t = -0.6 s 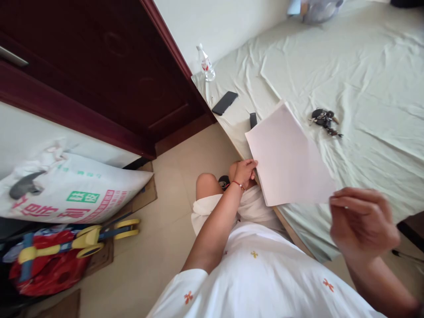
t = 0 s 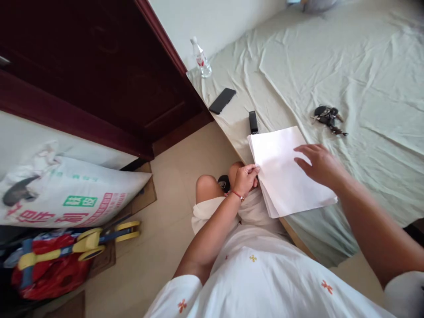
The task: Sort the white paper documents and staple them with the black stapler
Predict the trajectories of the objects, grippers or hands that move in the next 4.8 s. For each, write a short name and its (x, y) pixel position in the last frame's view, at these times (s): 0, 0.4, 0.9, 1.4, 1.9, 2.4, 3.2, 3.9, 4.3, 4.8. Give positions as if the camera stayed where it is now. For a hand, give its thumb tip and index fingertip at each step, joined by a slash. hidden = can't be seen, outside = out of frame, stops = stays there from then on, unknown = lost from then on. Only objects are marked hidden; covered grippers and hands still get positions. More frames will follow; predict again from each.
left hand: (264, 166)/(261, 172) (264, 171)/(262, 179) (252, 156)/(252, 155) (258, 147)/(256, 159) (260, 146)/(256, 159) (258, 147)/(258, 156) stops
right hand: (294, 158)/(290, 151) (267, 137)/(260, 135) (264, 137)/(267, 143) (262, 138)/(264, 145) (262, 138)/(264, 144) (262, 139)/(260, 143) (260, 140)/(258, 142) (260, 138)/(259, 143) (259, 140)/(258, 144) (259, 141)/(256, 144)

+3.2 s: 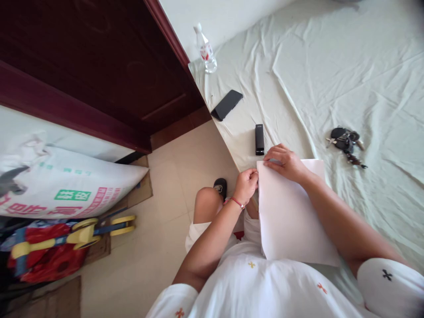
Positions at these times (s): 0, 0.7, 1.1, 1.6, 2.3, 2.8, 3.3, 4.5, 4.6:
stack of white paper sheets: (295, 212) (296, 211) (295, 210) (296, 211) (294, 205) (292, 195) stops
left hand: (261, 172)/(263, 176) (261, 171)/(263, 175) (260, 172)/(262, 176) (264, 171)/(264, 175) (258, 167)/(262, 170) (254, 155)/(252, 155) (255, 151)/(250, 148) (256, 156)/(258, 143) (256, 156)/(259, 144)
right hand: (266, 163)/(263, 163) (266, 160)/(264, 164) (264, 160)/(262, 164) (263, 161)/(260, 162) (270, 157)/(269, 162) (264, 151)/(264, 154) (271, 147)/(269, 151) stops

